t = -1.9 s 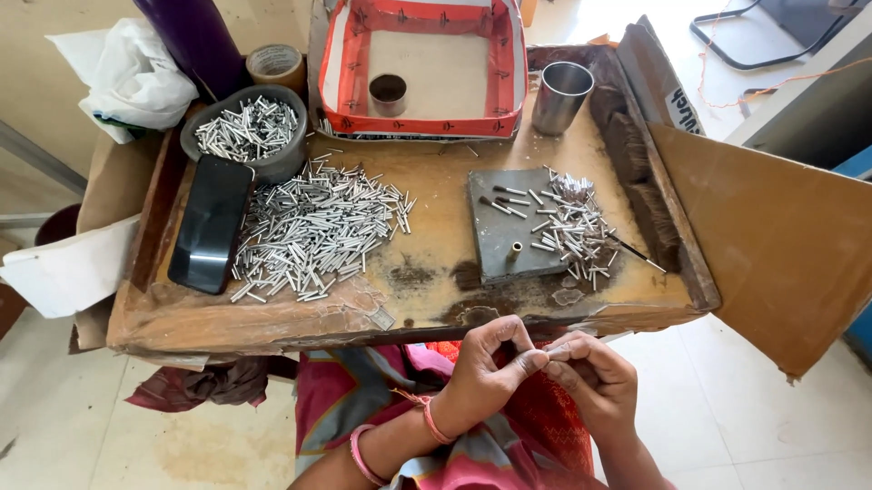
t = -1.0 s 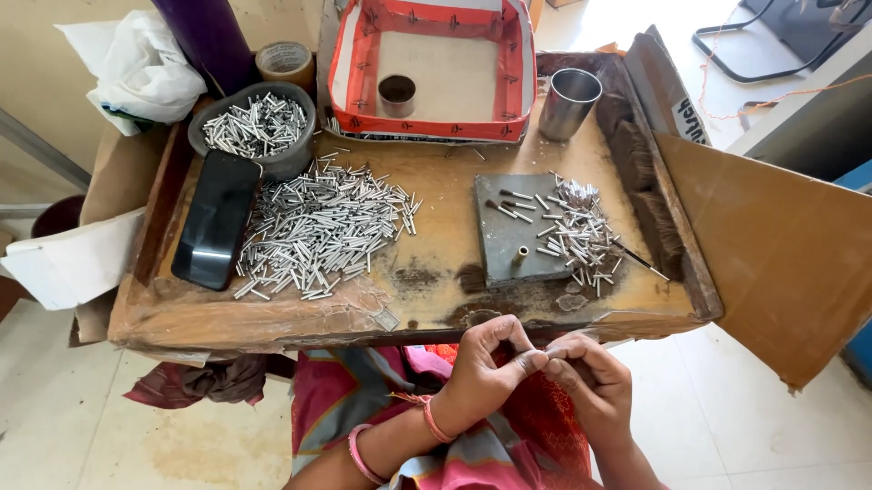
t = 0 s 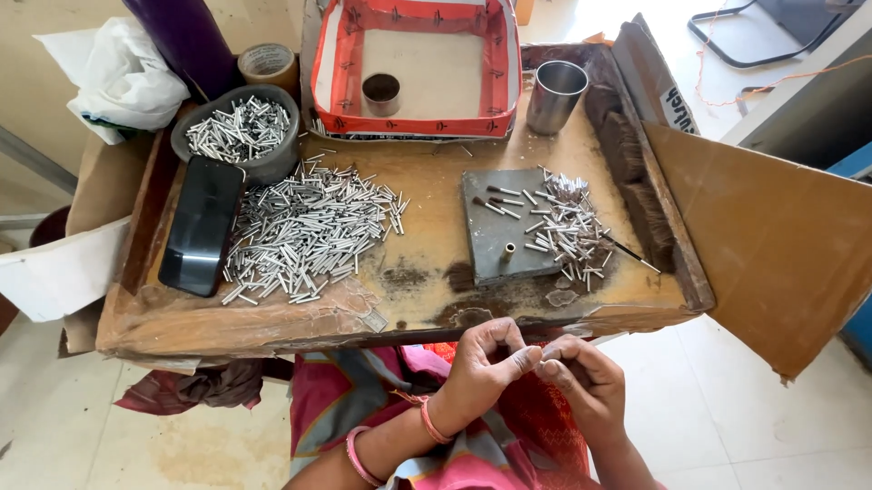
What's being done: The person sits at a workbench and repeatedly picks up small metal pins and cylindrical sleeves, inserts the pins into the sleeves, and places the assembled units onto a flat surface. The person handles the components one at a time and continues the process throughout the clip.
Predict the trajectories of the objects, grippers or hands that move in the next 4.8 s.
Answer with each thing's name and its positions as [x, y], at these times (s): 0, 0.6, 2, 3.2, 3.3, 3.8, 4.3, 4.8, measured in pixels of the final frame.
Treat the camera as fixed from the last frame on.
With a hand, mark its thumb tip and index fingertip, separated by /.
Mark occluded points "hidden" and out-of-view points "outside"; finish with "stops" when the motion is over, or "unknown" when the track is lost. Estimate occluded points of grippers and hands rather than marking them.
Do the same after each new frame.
thin silver metal pin: [542, 354] [537, 358] [542, 358] [525, 341] [518, 334] hidden hidden hidden
left hand: [536, 350]/[517, 362] [533, 346]/[516, 358] [541, 349]/[524, 357] [525, 344]/[510, 347] [519, 339]/[505, 341] [461, 287]/[460, 273] [458, 269]/[460, 258] [454, 289]/[451, 278]
right hand: [550, 366]/[549, 366] [546, 363]/[543, 360] [550, 364]/[544, 362] [534, 351]/[534, 343] [528, 340]/[531, 330] [527, 264]/[523, 253] [469, 291]/[463, 273] [469, 285]/[470, 270]

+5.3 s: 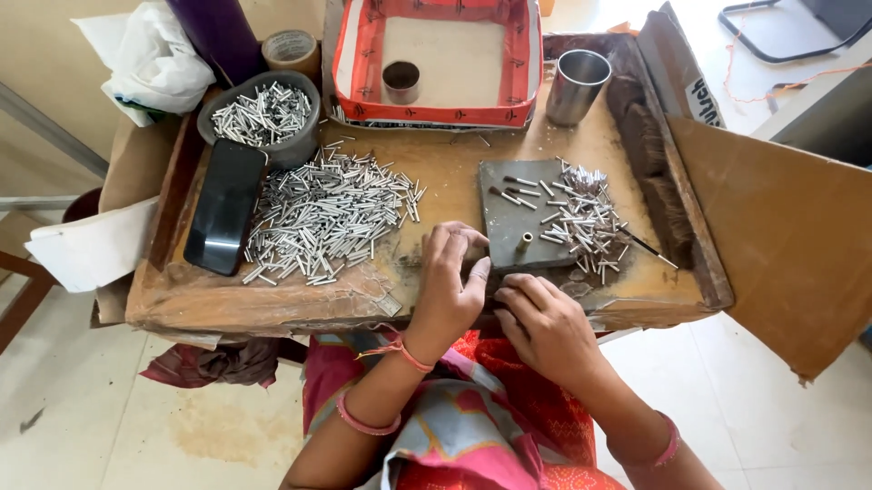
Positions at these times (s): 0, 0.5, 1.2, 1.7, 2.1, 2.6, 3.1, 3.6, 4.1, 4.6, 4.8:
small brass cylindrical sleeve: [525, 242] [525, 242] [525, 242] [530, 244] [519, 246] [523, 248] [543, 252] [525, 246] stops
left hand: [482, 262]/[481, 243] [490, 295]/[504, 285] [530, 310]/[528, 313] [529, 256]/[521, 247] [522, 256]/[521, 241] [530, 257]/[521, 246] [540, 268]/[534, 245] [527, 305]/[521, 309] [415, 220]/[421, 212] [480, 283]/[490, 268] [524, 306]/[534, 296]
right hand: [503, 313]/[503, 294] [510, 320]/[512, 310] [539, 322]/[547, 306] [550, 239]/[548, 232] [532, 251]/[530, 225] [543, 257]/[533, 226] [558, 244]/[557, 242] [540, 313]/[541, 294] [537, 315]/[538, 306] [537, 313]/[543, 307] [553, 302]/[548, 302]

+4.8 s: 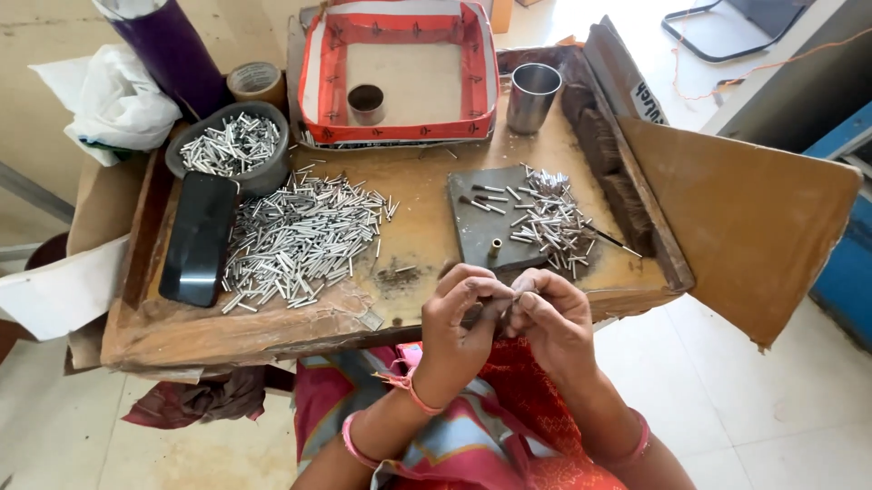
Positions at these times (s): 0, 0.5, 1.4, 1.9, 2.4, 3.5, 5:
thin silver metal pin: [514, 298] [517, 306] [522, 318] [514, 313] [517, 317] [516, 316] hidden
left hand: [496, 302]/[503, 290] [500, 324]/[511, 300] [516, 325]/[505, 319] [510, 323]/[502, 319] [508, 318]/[502, 317] [514, 323]/[503, 326] [436, 255]/[449, 249]
right hand: [524, 298]/[520, 298] [527, 315]/[519, 306] [542, 324]/[539, 317] [532, 322]/[534, 315] [531, 323]/[531, 306] [524, 321]/[526, 312] [463, 288]/[455, 270]

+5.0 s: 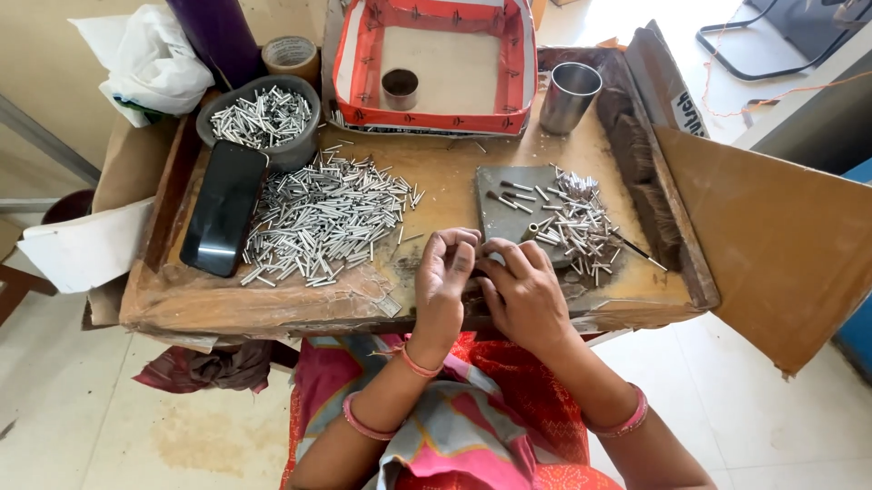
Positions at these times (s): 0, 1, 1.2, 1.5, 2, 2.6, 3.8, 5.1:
left hand: [463, 245]/[475, 240] [450, 281]/[466, 262] [447, 283]/[468, 262] [480, 323]/[503, 305] [512, 315]/[510, 310] [533, 243]/[529, 221] [530, 244]/[522, 231] [515, 299]/[512, 298]
right hand: [485, 281]/[480, 262] [478, 320]/[475, 297] [478, 321]/[477, 309] [503, 320]/[501, 314] [513, 332]/[522, 306] [560, 242]/[558, 237] [541, 244]/[533, 214] [534, 303]/[534, 292]

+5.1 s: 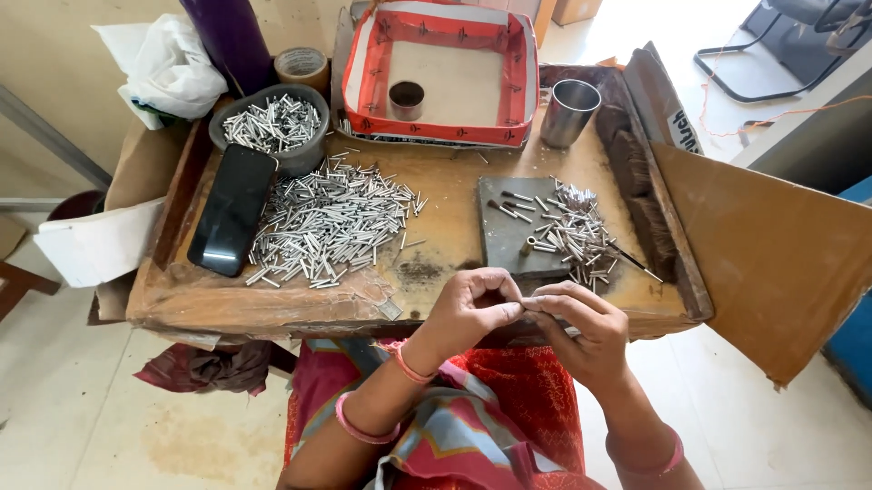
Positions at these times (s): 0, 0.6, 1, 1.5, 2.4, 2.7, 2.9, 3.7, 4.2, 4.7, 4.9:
thin silver metal pin: [414, 244] [484, 274] [547, 302] [554, 316] [567, 342] [563, 339] [560, 344] [570, 373] [570, 378] [568, 377] [565, 373]
left hand: [516, 307]/[513, 306] [454, 270]/[463, 260] [538, 309]/[544, 302] [540, 348]/[551, 323] [562, 349]/[551, 344] [556, 345]/[548, 337] [556, 355]/[547, 345] [562, 373]/[553, 370] stops
right hand: [534, 311]/[535, 300] [528, 315]/[532, 307] [563, 304]/[555, 302] [564, 344]/[556, 327] [582, 349]/[582, 343] [574, 348]/[577, 340] [569, 352]/[573, 334] [577, 378]/[587, 371] [571, 383]/[584, 375] stops

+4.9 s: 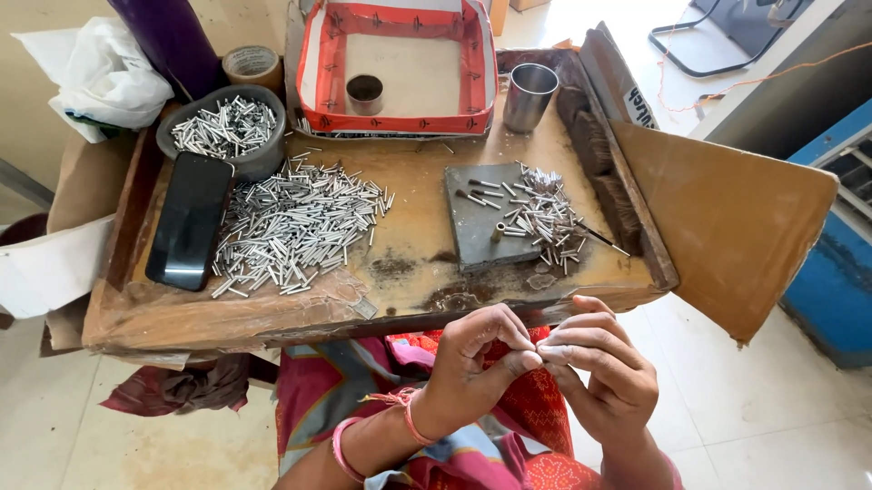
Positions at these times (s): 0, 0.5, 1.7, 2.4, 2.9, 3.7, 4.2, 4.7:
small brass cylindrical sleeve: [497, 233] [497, 233] [497, 233] [486, 236] [463, 232] [433, 227] [418, 252] [415, 255]
thin silver metal pin: [538, 354] [547, 352] [527, 328] [362, 246] stops
left hand: [538, 358]/[525, 355] [544, 358]/[528, 356] [530, 337]/[511, 337] [380, 242]/[369, 248] stops
right hand: [541, 363]/[550, 351] [546, 360]/[555, 347] [528, 339]/[532, 325] [488, 245]/[481, 230] [423, 235]/[412, 219] [443, 238]/[435, 220] [418, 257]/[412, 241] [433, 235]/[430, 220]

